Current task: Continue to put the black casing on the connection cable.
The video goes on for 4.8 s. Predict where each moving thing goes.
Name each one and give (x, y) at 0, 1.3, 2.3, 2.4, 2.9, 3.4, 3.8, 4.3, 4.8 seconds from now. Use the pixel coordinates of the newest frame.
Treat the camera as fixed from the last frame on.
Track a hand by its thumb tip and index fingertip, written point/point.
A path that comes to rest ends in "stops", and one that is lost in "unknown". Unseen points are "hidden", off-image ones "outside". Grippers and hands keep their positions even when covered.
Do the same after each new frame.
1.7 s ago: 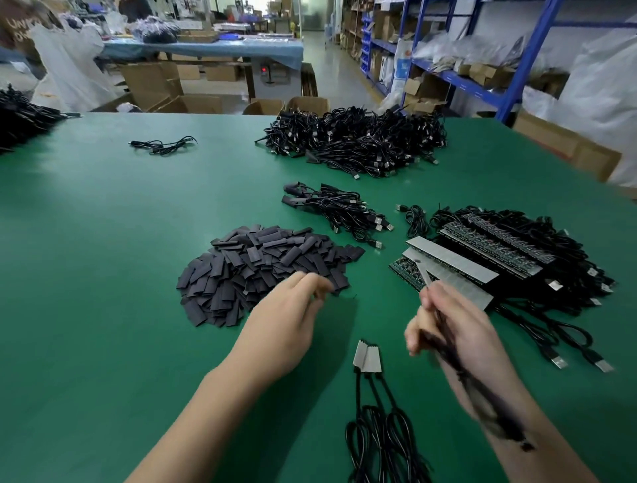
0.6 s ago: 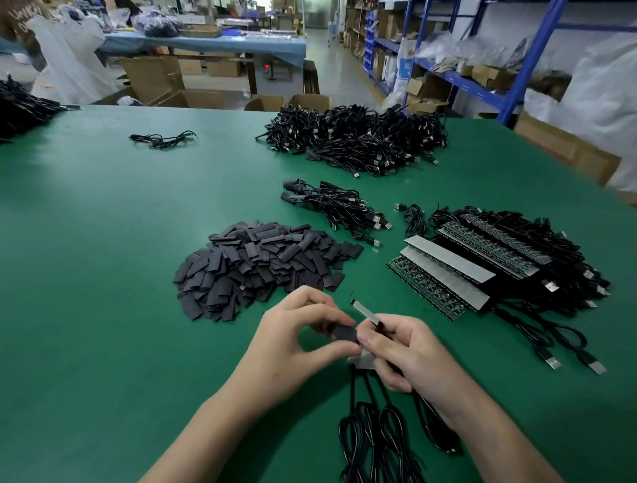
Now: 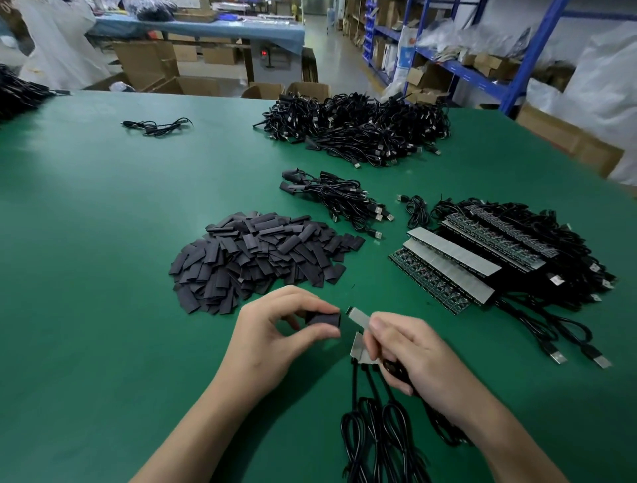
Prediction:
black USB cable with silver board: (404, 378) (412, 393) (399, 387) (398, 384) (409, 385) (405, 386) (395, 370) (327, 188) (327, 188)
black USB cable with silver board: (352, 428) (352, 428) (352, 428) (352, 428) (352, 428) (352, 428) (352, 428) (352, 428) (335, 393)
flat black casing sleeve: (323, 320) (335, 338) (342, 346) (341, 342) (345, 311) (349, 311) (331, 294) hidden hidden
left hand: (340, 330)/(336, 313) (350, 348)/(349, 329) (352, 349)/(357, 334) (352, 346)/(355, 329) (335, 318)/(333, 295) (331, 309)/(337, 302) (313, 293)/(316, 286) (365, 339)/(356, 331) (338, 309)/(331, 316)
right hand: (369, 320)/(375, 359) (362, 337)/(364, 356) (359, 343)/(358, 356) (358, 338)/(355, 348) (364, 329)/(363, 335) (362, 326)/(364, 331) (364, 326)/(359, 328) (346, 137)/(355, 122) (345, 307)/(344, 314)

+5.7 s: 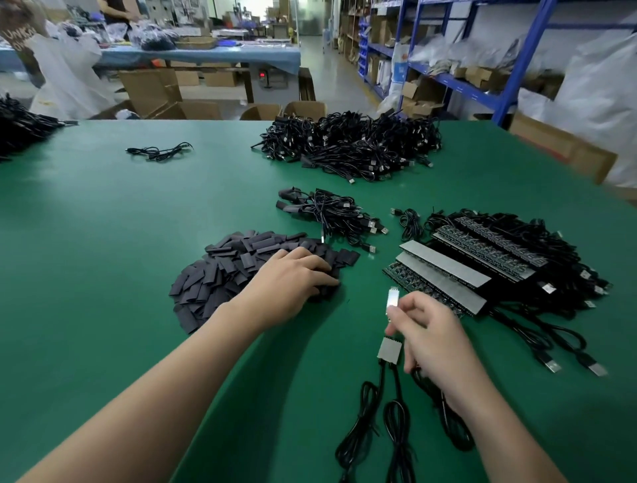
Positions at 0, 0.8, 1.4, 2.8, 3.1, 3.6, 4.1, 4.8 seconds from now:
black USB cable with silver board: (446, 413) (405, 392) (426, 419) (431, 427) (431, 427) (415, 416) (411, 421) (402, 406)
flat black casing sleeve: hidden (315, 276) (313, 343) (316, 362) (317, 361) (314, 354) (320, 362) (329, 330)
left hand: (323, 284)/(343, 272) (330, 273)/(326, 266) (324, 342)/(319, 336) (330, 368)/(326, 356) (332, 366)/(330, 354) (327, 358)/(325, 348) (334, 365)/(333, 354) (315, 333)/(312, 325)
right hand: (391, 306)/(396, 321) (358, 313)/(365, 328) (351, 338)/(361, 357) (343, 352)/(356, 369) (342, 356)/(352, 369) (342, 354)/(347, 363) (338, 360)/(336, 365) (343, 341)/(337, 342)

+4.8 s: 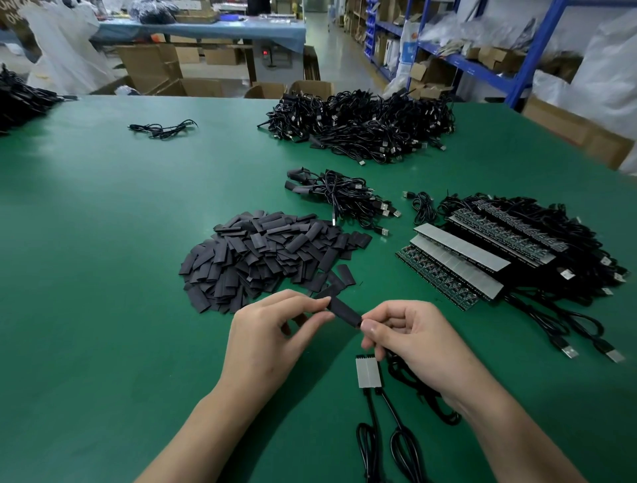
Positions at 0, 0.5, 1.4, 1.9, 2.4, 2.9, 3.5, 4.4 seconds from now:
black USB cable with silver board: (418, 388) (417, 388) (401, 322) (348, 179) hidden hidden hidden hidden
black USB cable with silver board: (405, 450) (405, 450) (405, 450) (405, 450) (388, 412) (378, 418) (376, 413) (372, 427)
black USB cable with silver board: (367, 445) (367, 445) (367, 445) (367, 445) (362, 407) (348, 417) (352, 413) (345, 423)
flat black casing sleeve: (344, 312) (345, 309) (347, 249) hidden hidden hidden hidden hidden
left hand: (330, 315)/(327, 306) (328, 312)/(334, 289) (314, 295)/(299, 270) (380, 402)/(365, 350) (356, 344)/(345, 314) (345, 308)/(340, 342) (342, 317)/(328, 344) (339, 353)/(307, 357)
right hand: (359, 324)/(354, 324) (358, 323)/(355, 323) (386, 302)/(387, 313) (355, 116)/(363, 123) (350, 322)/(361, 342) (342, 326)/(347, 342) (350, 317)/(358, 338) (345, 350)/(352, 358)

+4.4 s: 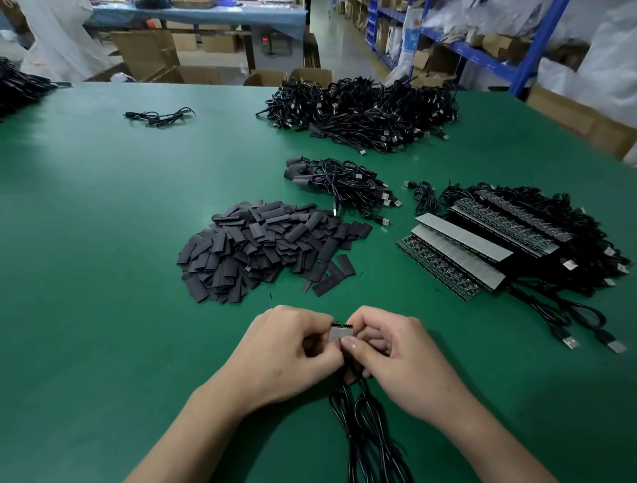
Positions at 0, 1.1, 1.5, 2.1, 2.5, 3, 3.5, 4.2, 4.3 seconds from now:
black USB cable with silver board: (371, 416) (384, 422) (449, 390) (435, 403) (434, 404) (435, 403) (436, 403) (431, 406) (428, 403)
black USB cable with silver board: (344, 412) (383, 422) stops
flat black casing sleeve: hidden hidden (321, 287) (332, 294) (335, 296) (332, 302) (335, 314) (341, 313) (342, 312)
left hand: (339, 343)/(306, 347) (333, 295)/(297, 326) (325, 302)/(318, 277) (345, 306)/(325, 290) (338, 301)/(343, 284) (338, 306)/(337, 290) (331, 316)/(338, 298) (356, 317)/(350, 298) (354, 315)/(349, 296)
right hand: (345, 340)/(352, 348) (359, 310)/(360, 321) (391, 288)/(398, 310) (359, 313)/(372, 320) (357, 314)/(370, 323) (362, 312)/(375, 323) (363, 311)/(375, 323) (358, 313)/(355, 325) (359, 310)/(353, 323)

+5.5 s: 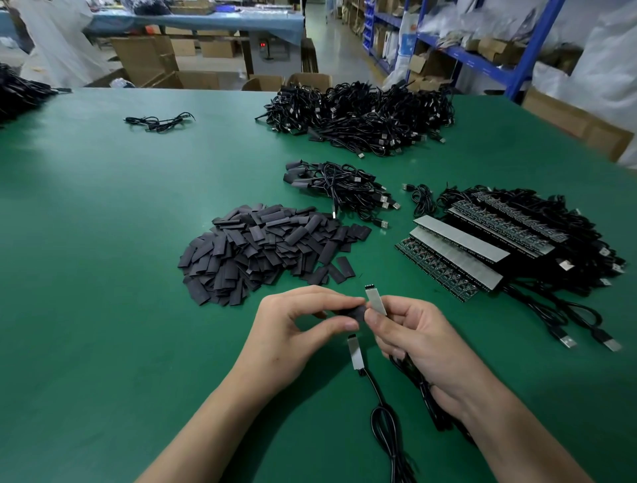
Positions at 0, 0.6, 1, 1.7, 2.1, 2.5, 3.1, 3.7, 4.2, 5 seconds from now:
left hand: (354, 320)/(359, 300) (355, 321)/(360, 301) (354, 322)/(358, 302) (358, 330)/(360, 314) (353, 320)/(353, 317) (357, 319)/(359, 304) (353, 328)/(355, 309) (354, 327)/(356, 309) (358, 332)/(358, 315) (356, 327)/(357, 318)
right hand: (363, 313)/(350, 316) (363, 318)/(347, 314) (365, 319)/(351, 315) (363, 323)/(363, 334) (360, 319)/(361, 331) (366, 311)/(358, 319) (365, 316)/(355, 312) (364, 318)/(353, 312) (360, 325)/(360, 334) (365, 325)/(360, 330)

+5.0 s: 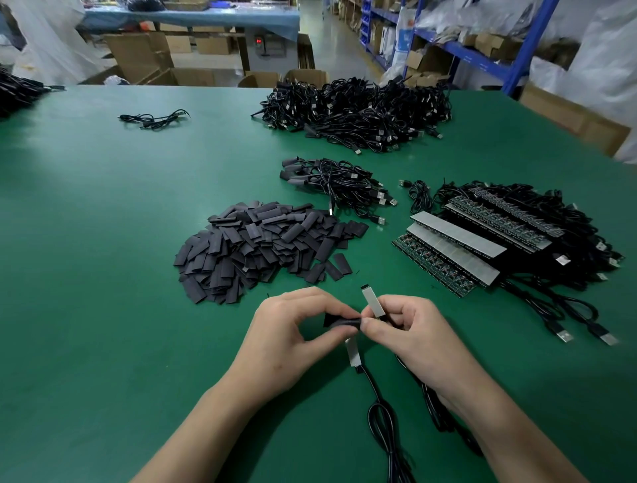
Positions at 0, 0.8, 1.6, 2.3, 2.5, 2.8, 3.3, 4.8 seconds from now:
black USB cable with silver board: (430, 396) (437, 397) (448, 406) (449, 405) (443, 396) (441, 399) (440, 400) (416, 378)
flat black casing sleeve: (342, 322) (326, 300) (331, 317) (337, 327) (334, 322) (337, 327) (340, 330) (349, 302)
left hand: (353, 324)/(354, 315) (335, 307)/(336, 294) (340, 321)/(342, 310) (354, 334)/(351, 321) (347, 329)/(347, 315) (348, 333)/(348, 319) (352, 335)/(352, 323) (334, 303)/(337, 283)
right hand: (362, 322)/(357, 327) (365, 308)/(366, 326) (361, 324)/(370, 343) (355, 327)/(359, 337) (362, 324)/(363, 328) (357, 326)/(360, 334) (356, 330)/(357, 338) (363, 320)/(362, 318)

